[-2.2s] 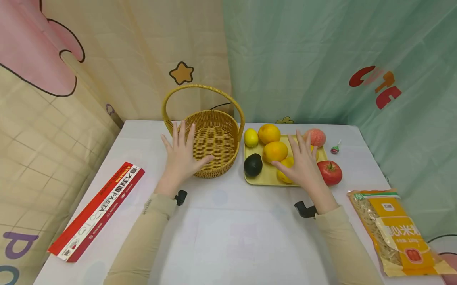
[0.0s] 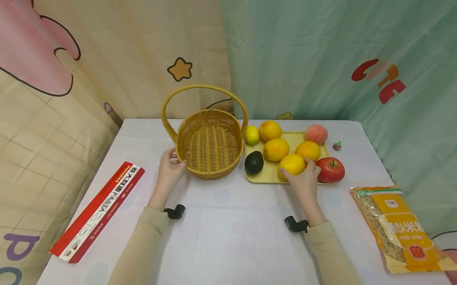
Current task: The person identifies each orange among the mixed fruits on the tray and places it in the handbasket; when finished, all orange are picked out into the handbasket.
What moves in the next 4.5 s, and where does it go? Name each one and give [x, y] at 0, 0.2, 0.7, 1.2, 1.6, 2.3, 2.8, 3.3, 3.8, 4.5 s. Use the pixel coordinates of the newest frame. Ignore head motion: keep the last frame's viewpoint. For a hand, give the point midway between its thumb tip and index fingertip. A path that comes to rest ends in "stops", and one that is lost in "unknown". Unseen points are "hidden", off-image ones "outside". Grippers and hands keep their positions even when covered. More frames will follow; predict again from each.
orange: [291, 166] [292, 166] [290, 166] [262, 149] [218, 141] [200, 148] [199, 147] stops
right hand: [293, 164] [293, 165] [292, 164] [265, 147] [218, 138] [198, 146] [197, 146] [198, 145] [222, 146] [293, 144]

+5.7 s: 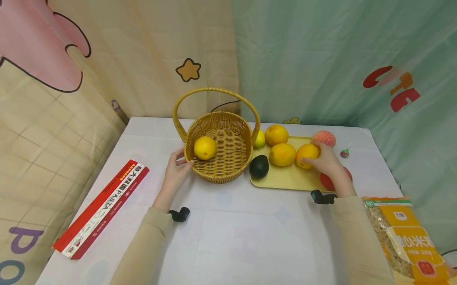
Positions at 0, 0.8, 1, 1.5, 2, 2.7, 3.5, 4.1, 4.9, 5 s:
orange: [307, 156] [308, 155] [311, 153] [277, 150] [228, 154] [208, 156] [205, 157] stops
right hand: [308, 150] [308, 152] [311, 150] [277, 147] [227, 152] [206, 154] [204, 153] [243, 159] [300, 169] [301, 170]

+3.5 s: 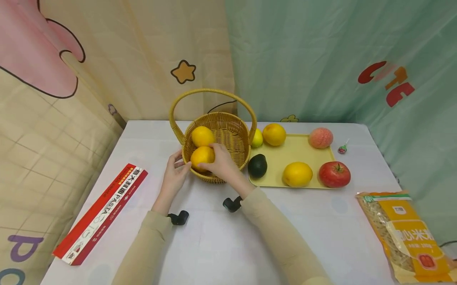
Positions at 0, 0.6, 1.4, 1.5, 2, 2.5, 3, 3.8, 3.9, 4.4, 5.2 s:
orange: [297, 174] [297, 174] [297, 174] [297, 174] [296, 174] [295, 174] [294, 171] [243, 149] [237, 148] [222, 142] [225, 141]
right hand: [202, 154] [241, 159] [298, 167] [299, 168] [295, 172] [295, 174] [293, 169] [243, 147] [236, 146] [221, 140] [223, 140]

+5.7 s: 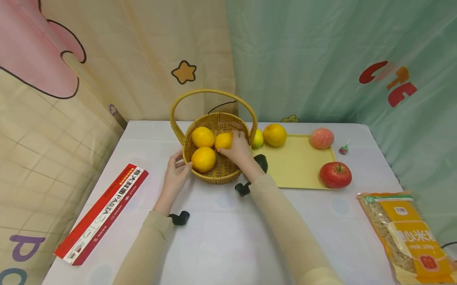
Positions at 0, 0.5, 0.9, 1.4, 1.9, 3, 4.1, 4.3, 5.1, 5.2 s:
orange: [275, 135] [275, 135] [275, 135] [275, 135] [275, 135] [274, 136] [256, 150] [244, 149] [225, 157] [224, 158]
right hand: [224, 140] [245, 143] [274, 142] [284, 136] [280, 133] [276, 136] [256, 148] [243, 148] [223, 158] [223, 158]

